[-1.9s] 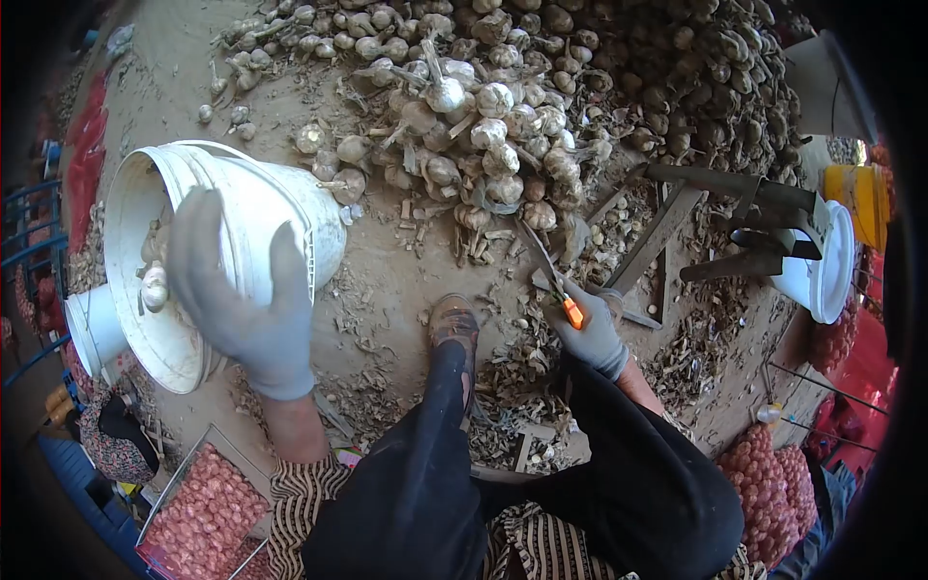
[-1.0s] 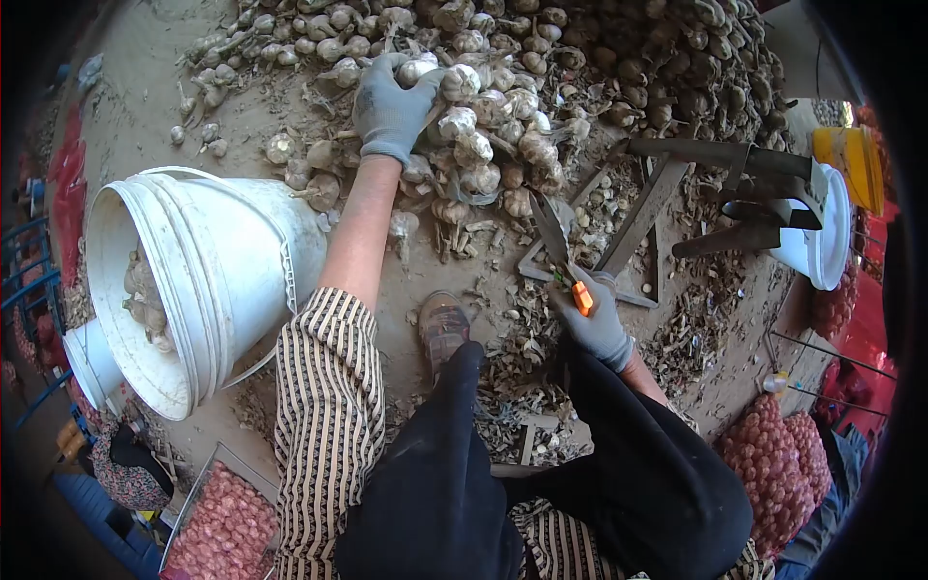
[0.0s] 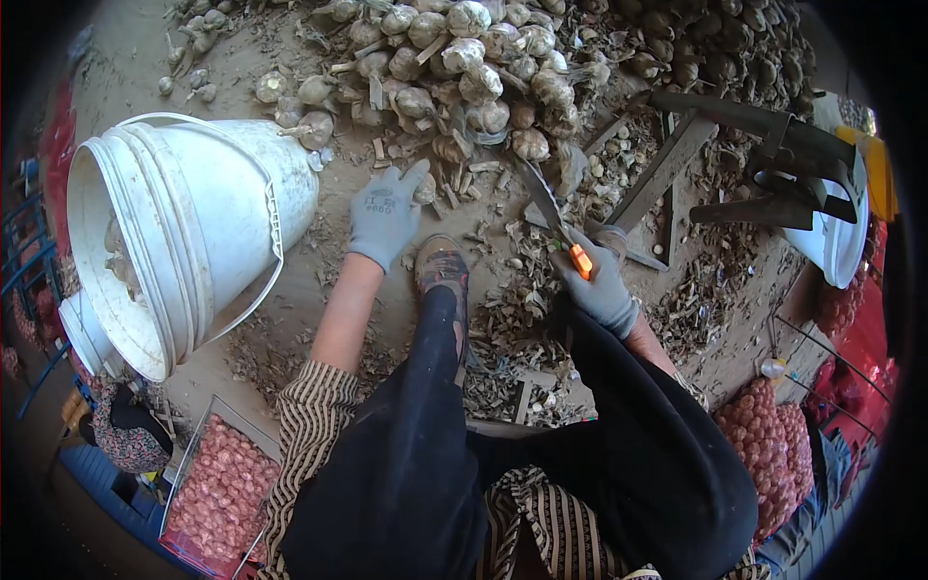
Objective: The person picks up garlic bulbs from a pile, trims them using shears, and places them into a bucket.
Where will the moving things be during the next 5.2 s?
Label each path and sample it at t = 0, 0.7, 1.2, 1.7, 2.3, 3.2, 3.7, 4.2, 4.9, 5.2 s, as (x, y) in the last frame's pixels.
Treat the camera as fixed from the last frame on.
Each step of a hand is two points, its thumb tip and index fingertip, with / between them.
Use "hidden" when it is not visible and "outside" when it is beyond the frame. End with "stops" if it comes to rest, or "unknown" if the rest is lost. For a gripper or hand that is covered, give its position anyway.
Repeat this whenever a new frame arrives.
orange and green handled shears: (564, 236) (566, 231) (585, 223) (560, 245) (547, 245) (572, 233) (544, 240) (564, 235) (553, 244) (545, 249)
garlic bulb: (422, 188) (428, 223) (96, 253) hidden hidden hidden hidden hidden hidden hidden
garlic bulb: (451, 146) (451, 146) (451, 146) (447, 196) (455, 210) hidden hidden hidden hidden hidden
garlic bulb: (412, 103) (412, 103) (412, 103) (412, 103) (412, 103) (450, 168) (474, 213) (408, 188) (441, 224) hidden
garlic bulb: hidden hidden hidden hidden hidden hidden (417, 120) (417, 120) (455, 188) (472, 213)
left hand: (415, 209)/(414, 170) (449, 237)/(418, 201) (398, 163)/(400, 141) (438, 202)/(442, 194) (447, 228)/(451, 215) (409, 123)/(422, 90) (492, 223)/(473, 184) (414, 170)/(421, 161) (455, 187)/(453, 193) (485, 224)/(468, 212)
right hand: (554, 263)/(554, 224) (555, 256)/(559, 221) (565, 244)/(565, 223) (556, 267)/(559, 220) (553, 268)/(545, 218) (557, 255)/(562, 211) (551, 262)/(548, 206) (555, 259)/(555, 221) (562, 264)/(562, 207) (553, 270)/(546, 217)

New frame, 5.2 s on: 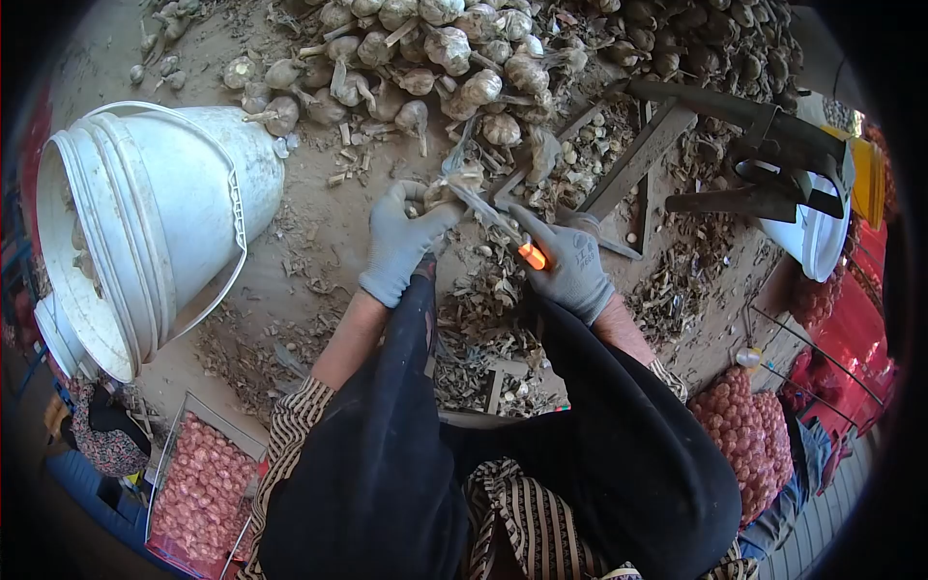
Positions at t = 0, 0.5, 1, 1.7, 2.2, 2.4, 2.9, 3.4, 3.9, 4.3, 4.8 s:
orange and green handled shears: (515, 236) (513, 204) (489, 234) (549, 217) (529, 228) (522, 234) (540, 215) (521, 234) (527, 230) (548, 214) (546, 216)
garlic bulb: (439, 199) (476, 236) (460, 249) (96, 311) (96, 311) (96, 311) (96, 311) (96, 311) (96, 311) hidden hidden
garlic bulb: (412, 116) (412, 116) (412, 116) (413, 115) (434, 173) (456, 214) (443, 219) (429, 225) (416, 230) (113, 359) hidden
garlic bulb: hidden hidden hidden hidden (386, 107) (386, 107) (402, 140) (422, 179) (458, 219) (71, 369) hidden
garlic bulb: hidden hidden hidden hidden hidden hidden (377, 108) (377, 108) (377, 108) (377, 108) (381, 149)
left hand: (452, 210)/(435, 198) (483, 260)/(477, 202) (474, 276)/(457, 229) (395, 133)/(411, 105) (453, 186)/(443, 168) (464, 231)/(452, 191) (392, 124)/(372, 100) (431, 210)/(414, 152) (448, 244)/(443, 200) (88, 417)/(57, 322) (365, 114)/(382, 88)
right hand: (523, 258)/(516, 203) (498, 240)/(499, 199) (491, 260)/(475, 211) (535, 239)/(541, 190) (542, 251)/(542, 194) (534, 252)/(531, 199) (528, 239)/(534, 198) (526, 256)/(528, 200) (524, 258)/(523, 212) (535, 238)/(539, 208) (530, 240)/(535, 204)

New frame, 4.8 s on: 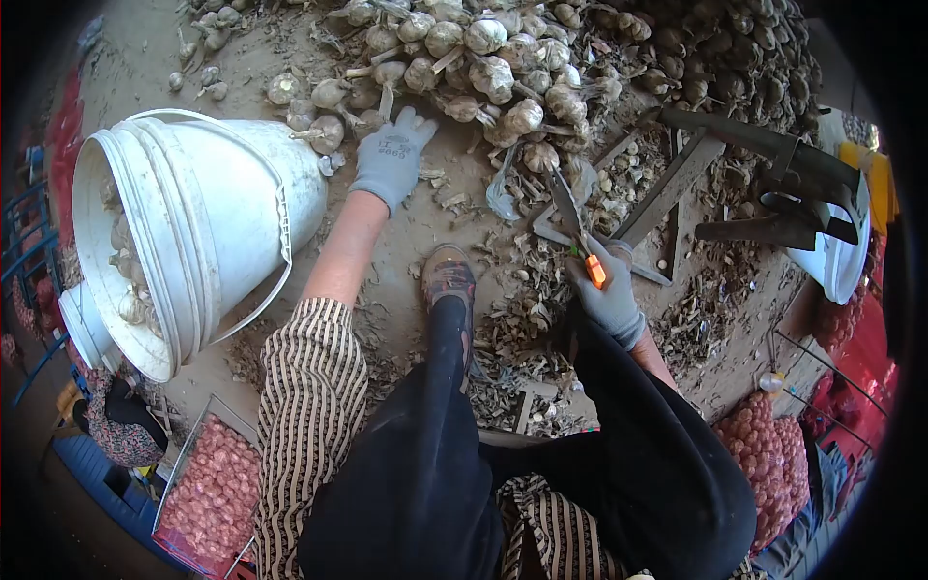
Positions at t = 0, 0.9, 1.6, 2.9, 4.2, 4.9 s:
orange and green handled shears: (583, 244) (572, 245) (553, 261) (575, 245) (544, 271) (541, 279)
garlic bulb: (435, 177) (438, 238) (403, 223) hidden hidden hidden
garlic bulb: (370, 123) (370, 123) (433, 195) hidden hidden hidden
garlic bulb: (325, 133) (325, 133) (325, 133) (323, 133) (445, 239) (458, 265)
left hand: (412, 139)/(428, 114) (414, 208)/(455, 203) (437, 231)/(415, 179) (362, 164)/(335, 125) (451, 254)/(433, 173) (453, 270)/(449, 202)
right hand: (568, 266)/(573, 231) (563, 268)/(564, 228) (554, 282)/(553, 230) (562, 268)/(565, 237) (544, 293)/(537, 249) (543, 295)/(534, 253)

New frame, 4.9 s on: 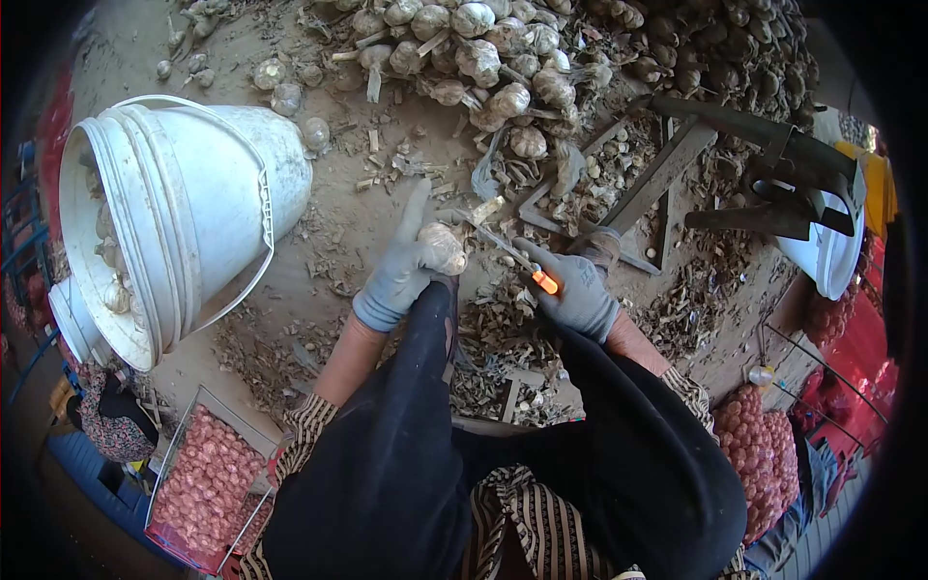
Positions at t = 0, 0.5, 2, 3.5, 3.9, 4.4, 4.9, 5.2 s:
orange and green handled shears: (526, 264) (542, 237) (540, 240) outside outside (766, 546) outside (728, 576)
garlic bulb: (313, 135) (306, 129) (433, 203) hidden hidden hidden hidden hidden
left hand: (435, 254)/(432, 185) (346, 154)/(301, 121) (447, 227)/(435, 190) (166, 288)/(131, 283) (325, 294)/(291, 278) (501, 170)/(466, 133) (490, 268)/(499, 259) (459, 308)/(463, 284)
right hand: (528, 281)/(519, 238) (534, 262)/(534, 225) (535, 263)/(533, 218) outside outside (748, 576)/(804, 494) outside/(760, 547) outside/(741, 544)

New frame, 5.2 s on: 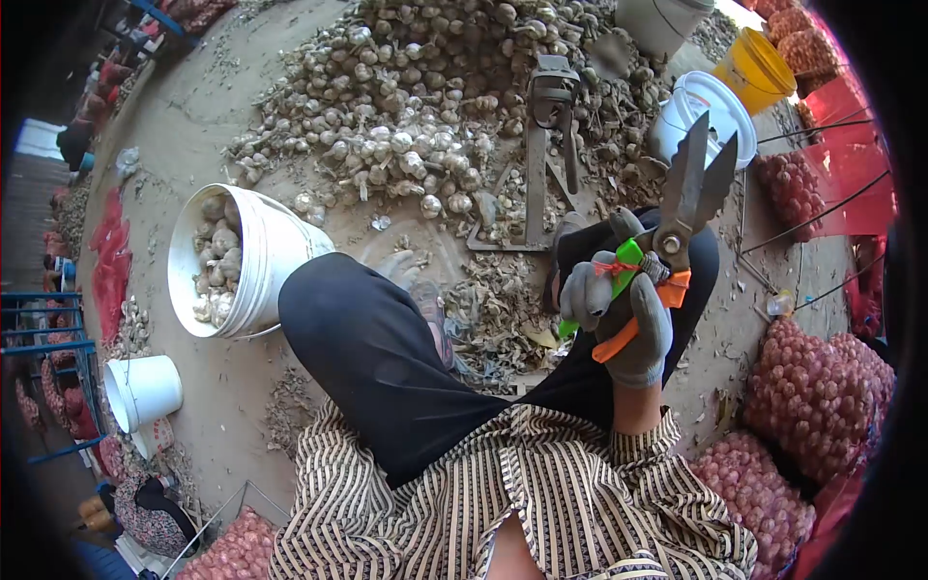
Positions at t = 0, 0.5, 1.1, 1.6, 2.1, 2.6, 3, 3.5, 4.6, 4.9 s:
orange and green handled shears: (667, 249) (643, 281) (729, 252) (577, 182) (503, 193) (475, 216) (470, 220) (470, 211) stops
garlic bulb: hidden hidden hidden hidden (339, 184) (402, 208) (406, 224) hidden (383, 226) (211, 237)
garlic bulb: (304, 203) (304, 203) (304, 203) (304, 203) (304, 203) (304, 203) (304, 203) (292, 195) (390, 222) (185, 235)
left hand: (421, 274)/(419, 257) (376, 315)/(375, 306) (365, 262)/(355, 256) (329, 204)/(316, 193) (341, 189)/(337, 179) (400, 201)/(385, 189) (412, 225)/(388, 194) (312, 184)/(294, 182) (365, 209)/(381, 191) (218, 223)/(195, 206)
right hand: (648, 268)/(613, 209) (608, 298)/(602, 240) (689, 250)/(711, 204) (557, 198)/(561, 195) (497, 206)/(487, 182) (478, 228)/(467, 203) (473, 231)/(460, 210) stops

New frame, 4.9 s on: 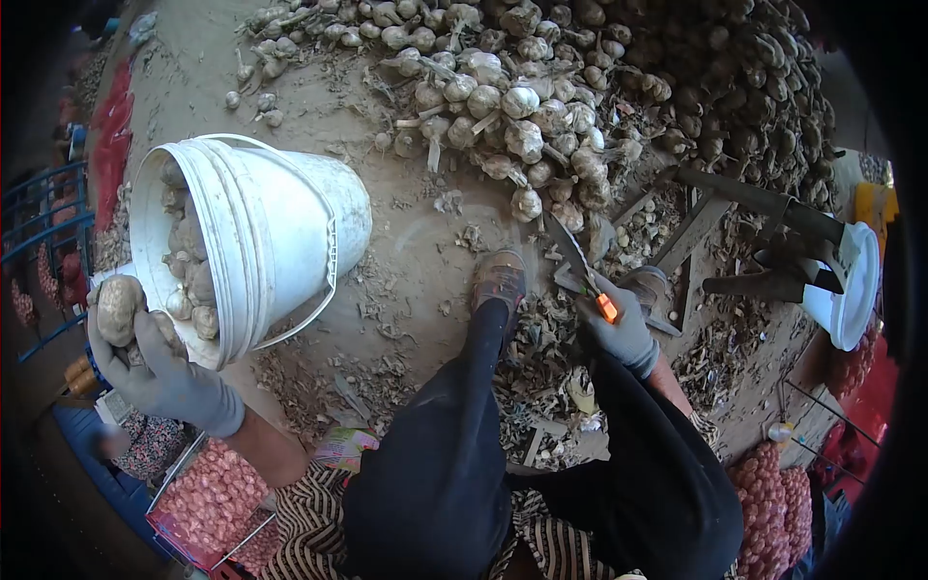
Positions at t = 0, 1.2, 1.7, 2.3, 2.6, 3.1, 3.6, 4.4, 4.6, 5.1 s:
orange and green handled shears: (593, 284) (595, 292) (617, 284) (616, 288) (600, 293) (614, 278) (625, 280) (606, 287) (600, 292) (640, 278)
garlic bulb: hidden (530, 259) (468, 171) (493, 231) (502, 261) (209, 341) hidden hidden hidden hidden
white garlic bulb: (519, 101) (519, 101) (519, 101) (511, 193) (532, 257) (179, 306) hidden hidden hidden hidden
garlic bulb: hidden (489, 103) (489, 103) (489, 103) (489, 103) (489, 103) (512, 155) (543, 243) (543, 265) (502, 207)
left hand: (160, 309)/(111, 299) (518, 269)/(517, 178) (445, 135)/(481, 140) (497, 211)/(517, 182) (511, 270)/(524, 230) (227, 311)/(160, 286) (473, 114)/(509, 88) (565, 258)/(536, 237) (566, 282)/(540, 248) (524, 181)/(519, 161)
right hand: (581, 308)/(580, 271) (593, 313)/(596, 260) (602, 302)/(608, 267) (603, 305)/(611, 262) (592, 309)/(595, 264) (597, 297)/(604, 266) (608, 297)/(614, 266) (612, 302)/(625, 248) (606, 308)/(616, 254) (619, 291)/(626, 268)

